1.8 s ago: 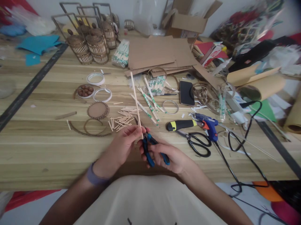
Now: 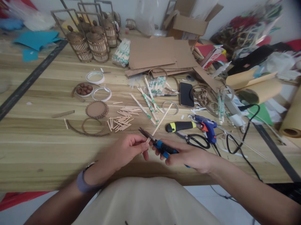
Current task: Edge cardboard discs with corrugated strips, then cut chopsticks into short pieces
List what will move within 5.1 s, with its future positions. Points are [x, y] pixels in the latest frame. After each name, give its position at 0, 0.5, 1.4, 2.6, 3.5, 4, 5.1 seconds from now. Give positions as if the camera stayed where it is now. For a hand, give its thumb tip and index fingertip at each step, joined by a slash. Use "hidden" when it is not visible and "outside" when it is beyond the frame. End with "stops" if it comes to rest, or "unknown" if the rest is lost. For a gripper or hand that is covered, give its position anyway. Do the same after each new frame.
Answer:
blue-handled pliers: [158, 144] [157, 146] [157, 145] [156, 128] [149, 125] [159, 125] [152, 128]
bare wooden chopstick: [160, 122] [161, 124] [162, 126] [173, 120] [169, 121] [160, 127] hidden
short wooden stick pieces: [148, 141] [147, 141] [147, 142] hidden hidden [137, 124] hidden
right hand: [167, 164]/[154, 151] [166, 162]/[158, 156] [168, 167]/[152, 152] [156, 133]/[153, 128] [148, 128]/[151, 126] [152, 132]/[156, 133] [142, 138]/[146, 119]

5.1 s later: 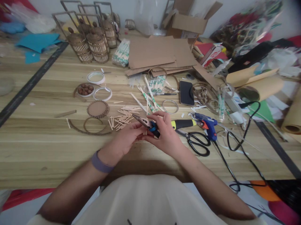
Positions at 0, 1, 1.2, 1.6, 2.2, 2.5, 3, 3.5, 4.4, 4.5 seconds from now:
blue-handled pliers: [152, 126] [164, 143] [162, 143] [161, 143] [161, 144] [161, 144] [160, 144] [160, 144] [157, 130] [157, 129]
bare wooden chopstick: hidden [157, 124] [158, 125] [159, 126] [160, 126] [161, 127] [160, 128] [161, 127] [150, 132] [150, 132]
left hand: [152, 128]/[150, 128] [153, 140]/[155, 147] [157, 141]/[157, 150] [159, 142]/[158, 151] [157, 142]/[155, 155] [155, 143]/[153, 155] [156, 139]/[152, 154] [155, 141]/[151, 156] [140, 135]/[142, 139] [140, 135]/[141, 139]
right hand: [143, 136]/[146, 117] [165, 155]/[157, 150] [163, 156]/[155, 151] [161, 156]/[157, 153] [162, 156]/[156, 151] [160, 155]/[159, 153] [162, 157]/[156, 152] [160, 156]/[157, 152] [155, 132]/[156, 131] [155, 132]/[156, 130]

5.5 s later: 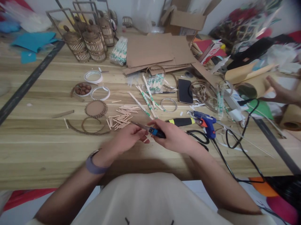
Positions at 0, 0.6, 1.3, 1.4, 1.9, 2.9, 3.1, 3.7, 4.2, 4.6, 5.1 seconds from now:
blue-handled pliers: [152, 131] [150, 129] [148, 129] [150, 130] [165, 143] [159, 141] [159, 142] [157, 142] [162, 139] [156, 132] [152, 131]
bare wooden chopstick: hidden hidden hidden hidden [149, 128] [155, 131] [155, 132] [154, 133] [147, 127] [147, 135] hidden
short wooden stick pieces: hidden [144, 137] [144, 136] [144, 136] [144, 135] [148, 138] [148, 138] [147, 137] [141, 132] hidden hidden
left hand: [149, 130]/[147, 139] [152, 136]/[148, 144] [150, 132]/[150, 133] [150, 130]/[149, 133] [149, 134]/[150, 142] [153, 138]/[149, 153] [153, 138]/[148, 151] [151, 136]/[145, 151] [145, 133]/[140, 144] unknown
right hand: [155, 136]/[147, 127] [149, 135]/[143, 124] [141, 139]/[144, 118] [142, 143]/[146, 120] [161, 150]/[159, 149] [154, 151]/[154, 150] [152, 150]/[153, 151] [151, 151]/[153, 150] [156, 143]/[155, 144] [155, 136]/[154, 132] [151, 134]/[154, 132]

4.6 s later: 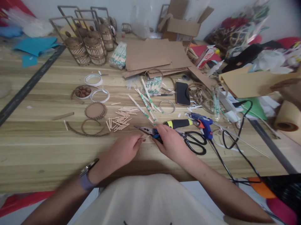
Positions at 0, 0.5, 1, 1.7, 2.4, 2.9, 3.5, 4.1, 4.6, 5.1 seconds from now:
blue-handled pliers: [155, 133] [151, 133] [152, 134] [149, 131] [155, 117] [145, 114] [145, 140] [154, 140] [159, 146] [182, 129]
short wooden stick pieces: hidden hidden hidden [139, 132] [124, 122] [123, 120] hidden hidden hidden hidden
green-printed chopstick wrapper: [141, 109] [141, 109] [141, 109] [141, 109] [141, 109] [138, 104] [129, 131] [143, 135] [139, 136] hidden
bamboo chopstick: hidden hidden hidden hidden hidden hidden [126, 127] [131, 117] [111, 117] [117, 122]
bamboo chopstick: hidden hidden hidden hidden hidden hidden [124, 127] [130, 118] [111, 119] [116, 124]
right hand: [154, 137]/[153, 133] [150, 135]/[152, 134] [147, 139]/[152, 139] [143, 140]/[142, 128] [151, 121]/[152, 117] [147, 118]/[147, 117] [141, 144]/[141, 146] [146, 142]/[146, 144] [155, 149]/[157, 152] unknown

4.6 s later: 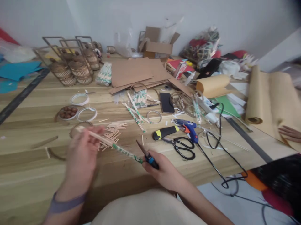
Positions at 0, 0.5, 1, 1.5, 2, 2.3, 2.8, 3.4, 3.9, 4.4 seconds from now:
blue-handled pliers: [149, 159] [169, 137] [184, 121] [157, 139] [156, 138] [145, 137] [148, 133] [147, 132] [141, 142] [145, 136]
bamboo chopstick: [98, 137] [105, 140] [133, 149] [152, 144] [153, 142] [146, 144] [141, 134] [126, 129] [129, 128] [141, 126]
bamboo chopstick: [97, 139] [104, 142] [132, 151] [151, 145] [152, 144] [144, 146] hidden hidden hidden hidden
left hand: [89, 124]/[92, 129] [89, 123]/[92, 126] [121, 125]/[122, 131] [136, 132]/[141, 134] [127, 145]/[130, 143] [119, 144]/[123, 140] [134, 143]/[141, 148] [134, 139]/[136, 147] [136, 141]/[140, 149] [143, 149]/[146, 159]

